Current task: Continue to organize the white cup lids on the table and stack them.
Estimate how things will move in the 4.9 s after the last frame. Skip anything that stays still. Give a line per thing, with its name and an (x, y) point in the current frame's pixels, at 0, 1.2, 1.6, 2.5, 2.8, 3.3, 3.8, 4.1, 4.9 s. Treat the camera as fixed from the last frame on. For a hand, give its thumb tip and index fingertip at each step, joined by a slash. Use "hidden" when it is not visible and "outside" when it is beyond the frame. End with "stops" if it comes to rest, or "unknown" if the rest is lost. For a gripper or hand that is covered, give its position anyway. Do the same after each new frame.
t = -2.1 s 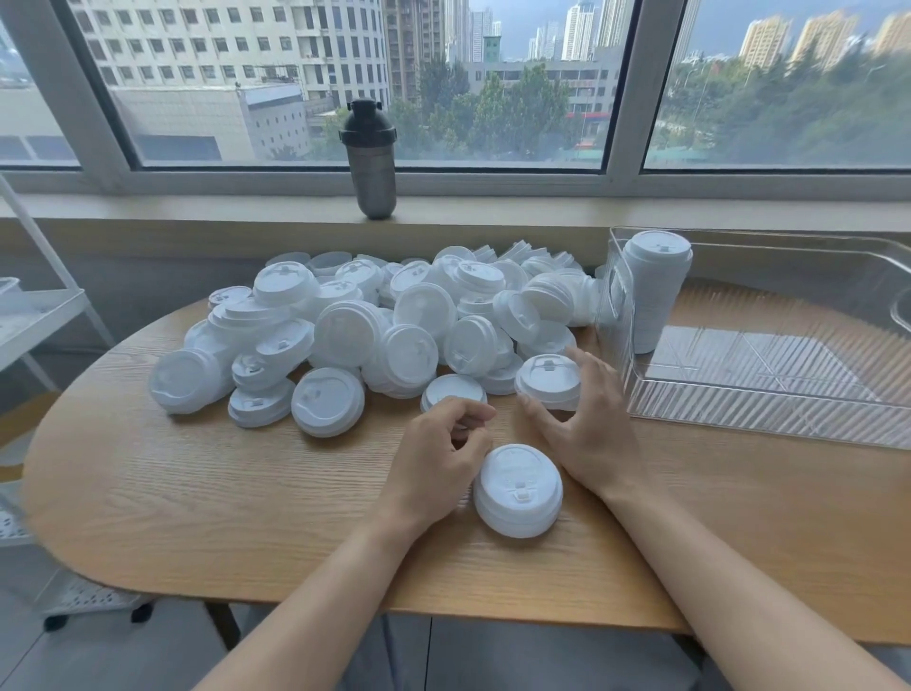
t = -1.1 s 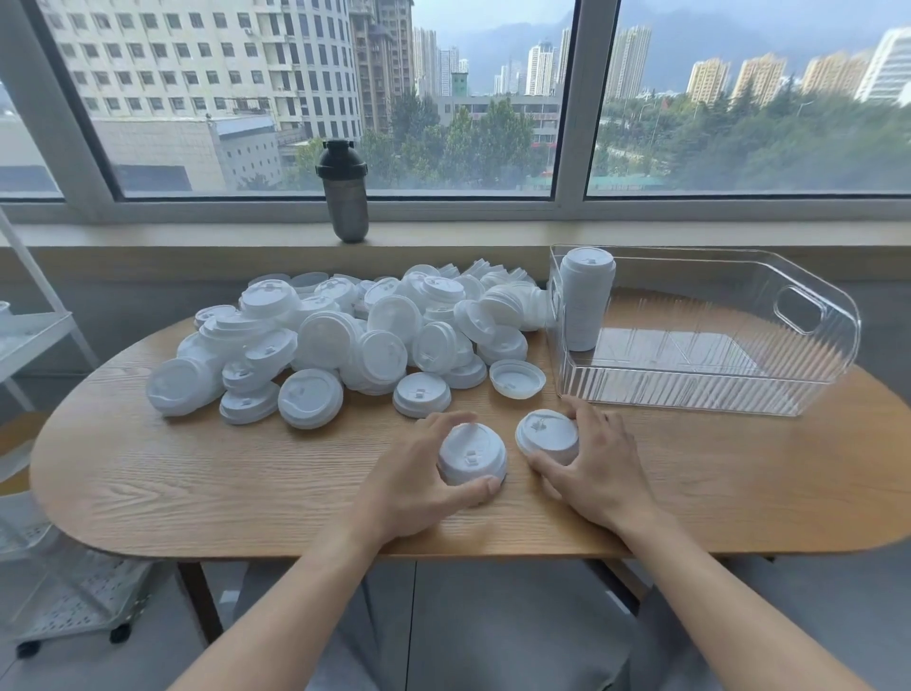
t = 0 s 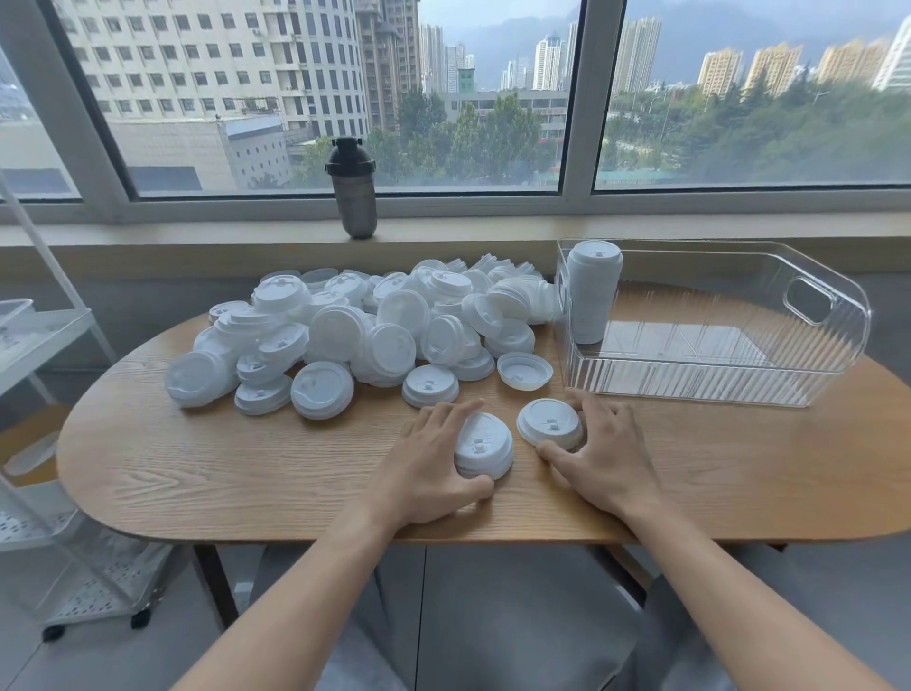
main stack of white cup lids: (483, 446) (513, 417) (518, 432) (522, 435) (559, 415) (563, 410) (563, 414) (550, 426) (534, 436)
short stack of white cup lids: (549, 425) (530, 454) hidden hidden hidden hidden hidden hidden hidden
white cup lid: (524, 370) (524, 370) (524, 370) (524, 370) (524, 370) (524, 369) (496, 393) (495, 401) (510, 413)
left hand: (491, 478)/(481, 395) (534, 443)/(506, 380) (537, 465)/(513, 394) (479, 408)/(494, 391) (501, 400)/(491, 363) (540, 386)/(504, 348) (512, 420)/(476, 361) (516, 427)/(486, 363) (526, 424)/(508, 406)
right hand: (538, 440)/(568, 392) (550, 436)/(553, 395) (545, 420)/(538, 398) (510, 471)/(535, 383) (544, 443)/(571, 370) (544, 434)/(575, 375) (543, 438)/(575, 386) (530, 451)/(559, 393) (503, 461)/(536, 391)

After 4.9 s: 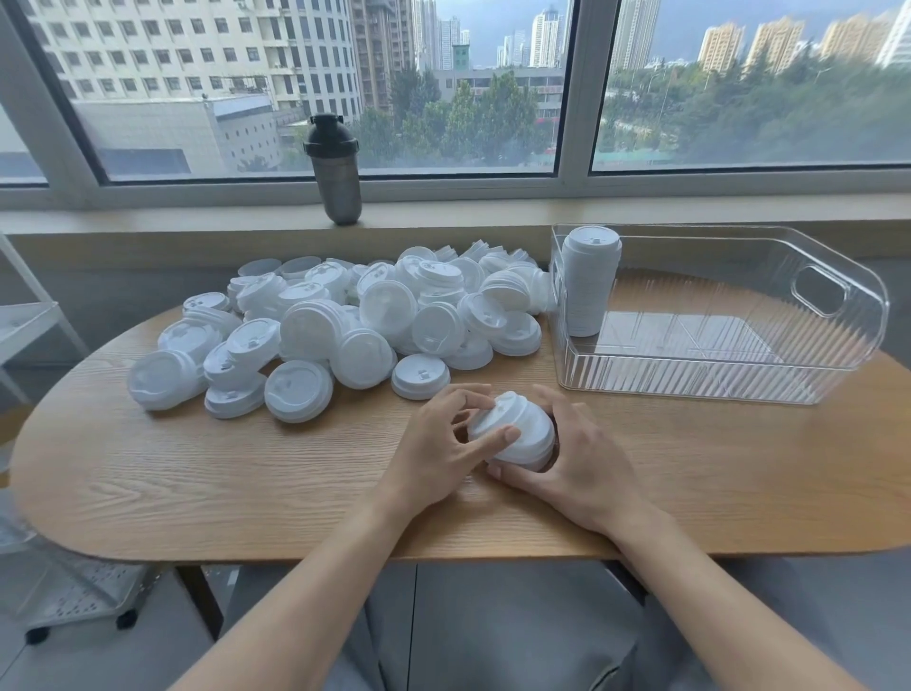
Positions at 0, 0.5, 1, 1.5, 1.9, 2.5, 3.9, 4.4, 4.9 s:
main stack of white cup lids: (525, 439) (525, 444) (521, 444) (517, 444) (509, 436) (506, 437) (386, 420) (467, 418) (490, 419)
short stack of white cup lids: (420, 376) (420, 376) (420, 376) (420, 376) (420, 376) (420, 376) (434, 383) (535, 419) (564, 428)
left hand: (516, 429)/(497, 408) (515, 436)/(489, 375) (516, 440)/(494, 391) (512, 437)/(485, 384) (520, 454)/(496, 390) (522, 459)/(501, 393) (407, 442)/(372, 374) (492, 440)/(454, 374) (506, 431)/(472, 376)
right hand: (491, 470)/(528, 391) (493, 480)/(536, 377) (492, 476)/(525, 396) (497, 475)/(528, 391) (506, 473)/(528, 391) (531, 426)/(527, 399) (413, 403)/(451, 362) (508, 442)/(546, 400) (540, 441)/(573, 408)

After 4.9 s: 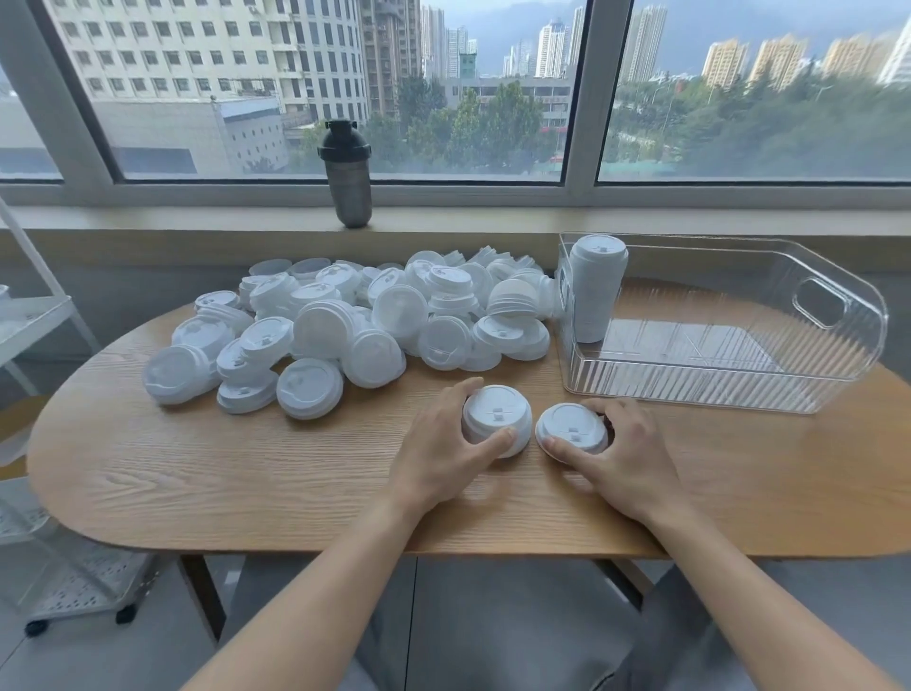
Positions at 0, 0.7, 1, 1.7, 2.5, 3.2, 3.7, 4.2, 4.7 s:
main stack of white cup lids: (498, 420) (499, 421) (498, 421) (499, 426) (502, 423) (479, 413) (445, 397) (442, 400) (451, 416)
short stack of white cup lids: (571, 430) (568, 434) (568, 434) (528, 394) (501, 406) hidden hidden hidden hidden
short stack of white cup lids: (500, 332) (500, 332) (500, 332) (500, 332) (500, 332) (500, 332) (499, 332) (502, 366) (529, 436)
left hand: (514, 431)/(481, 377) (519, 441)/(485, 384) (517, 439)/(483, 383) (528, 449)/(496, 379) (515, 443)/(489, 386) (492, 433)/(465, 379) (454, 416)/(432, 367) (450, 419)/(430, 371) (464, 453)/(438, 370)
right hand: (547, 443)/(578, 412) (544, 443)/(571, 418) (544, 445)/(568, 421) (510, 407)/(539, 373) (508, 418)/(519, 388) (534, 392)/(536, 376) (486, 345)/(528, 316) (480, 385)/(526, 341) (509, 457)/(548, 394)

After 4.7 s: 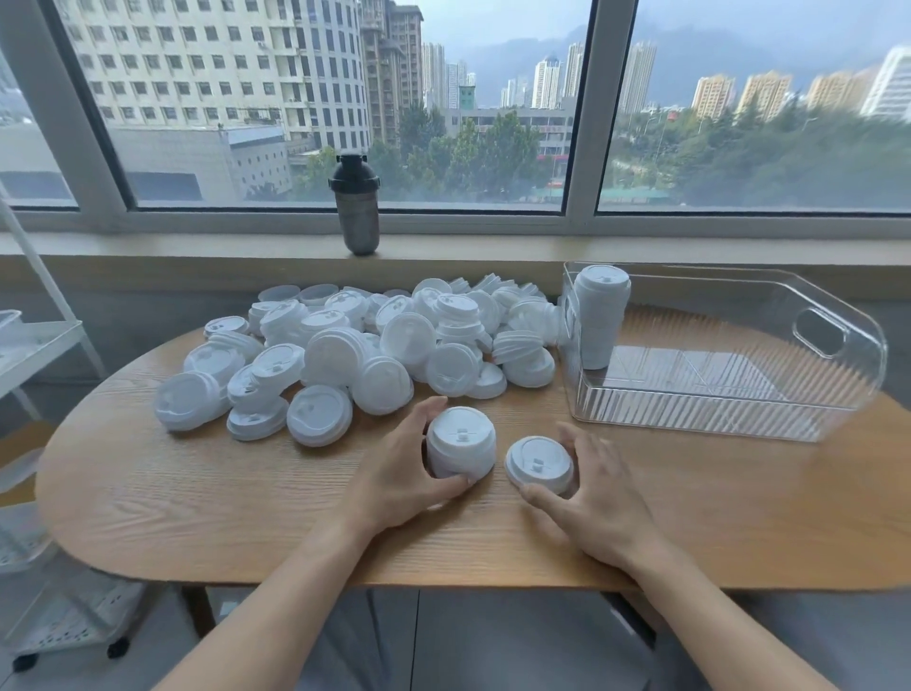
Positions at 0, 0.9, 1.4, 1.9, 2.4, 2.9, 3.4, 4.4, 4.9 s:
main stack of white cup lids: (461, 445) (519, 446) (523, 459) (464, 427) (459, 423) (457, 424) (464, 445) (507, 430) (520, 451)
short stack of white cup lids: (539, 464) (528, 487) hidden hidden hidden hidden hidden hidden hidden
thin stack of white cup lids: (485, 380) (485, 380) (485, 380) (485, 380) (490, 380) (509, 408) (531, 451) (525, 477) hidden
left hand: (475, 481)/(448, 398) (527, 482)/(509, 410) (529, 504)/(522, 424) (478, 465)/(461, 394) (478, 452)/(449, 379) (477, 454)/(450, 389) (483, 480)/(452, 404) (523, 471)/(486, 394) (537, 496)/(511, 414)
right hand: (520, 486)/(557, 422) (562, 446)/(553, 417) (540, 453)/(540, 417) (513, 428)/(521, 388) (470, 392)/(495, 358) (493, 420)/(524, 387) (526, 474)/(544, 418) (537, 469)/(543, 417) (542, 440)/(538, 408)

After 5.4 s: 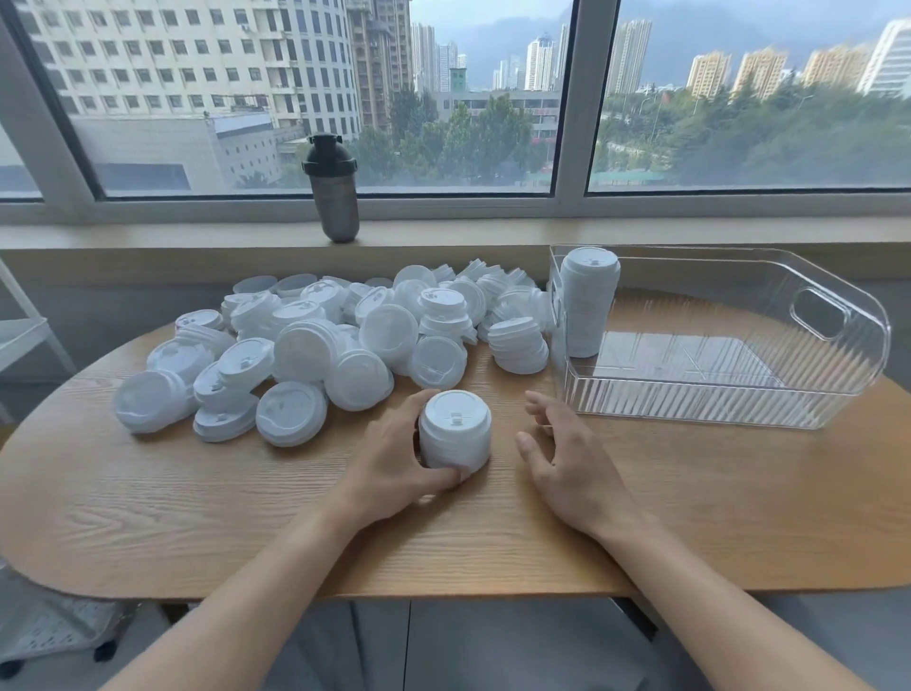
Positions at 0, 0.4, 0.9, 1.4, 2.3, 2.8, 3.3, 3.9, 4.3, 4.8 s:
main stack of white cup lids: (455, 432) (405, 419) (404, 417) (403, 422) (456, 405) (484, 423) (476, 423) (433, 408) stops
thin stack of white cup lids: (437, 362) (437, 362) (438, 361) (472, 401) (490, 444) hidden hidden hidden hidden hidden
left hand: (469, 477)/(451, 394) (420, 456)/(393, 379) (421, 449)/(392, 378) (421, 462)/(388, 379) (475, 448)/(439, 373) (502, 467)/(474, 384) (496, 468)/(465, 381) (446, 448)/(428, 370) stops
right hand: (519, 434)/(526, 393) (453, 409)/(470, 352) (428, 387)/(453, 347) (459, 429)/(484, 375) (518, 431)/(508, 402) (509, 409)/(505, 381) (518, 399)/(517, 377) (437, 378)/(472, 343) (416, 370)/(459, 327) (417, 377)/(462, 327)

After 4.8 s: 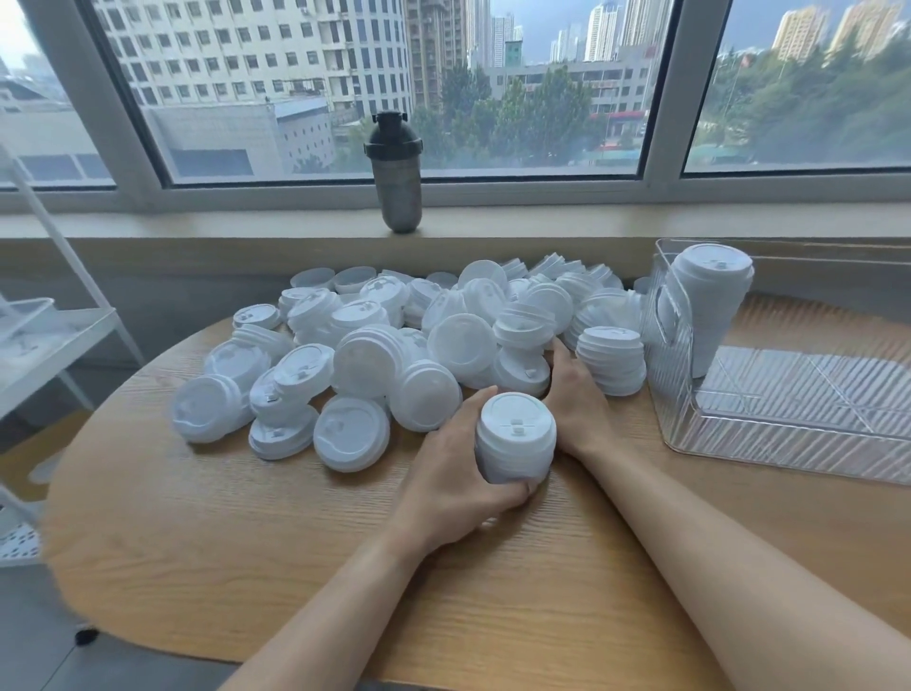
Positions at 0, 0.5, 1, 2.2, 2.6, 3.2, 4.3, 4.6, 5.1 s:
main stack of white cup lids: (515, 439) (515, 449) (521, 470) (529, 483) stops
thin stack of white cup lids: (522, 370) (571, 417) (617, 481) (579, 458) (535, 457) (533, 456) hidden hidden hidden
white cup lid: hidden (581, 448) (628, 523) (630, 525) (630, 525) (621, 528) (541, 467) (537, 474) (534, 476)
left hand: (529, 489)/(512, 392) (530, 503)/(501, 399) (538, 523)/(499, 404) (557, 527)/(519, 426) (548, 509)/(515, 423) (547, 510)/(518, 431) (543, 502)/(510, 420) (545, 498)/(512, 422) (537, 498)/(510, 435)
right hand: (492, 397)/(542, 337) (550, 447)/(589, 398) (590, 518)/(652, 422) (560, 488)/(598, 414) (519, 488)/(556, 415) (565, 473)/(572, 421) (511, 479)/(561, 394) (527, 476)/(556, 413) (520, 485)/(547, 418)

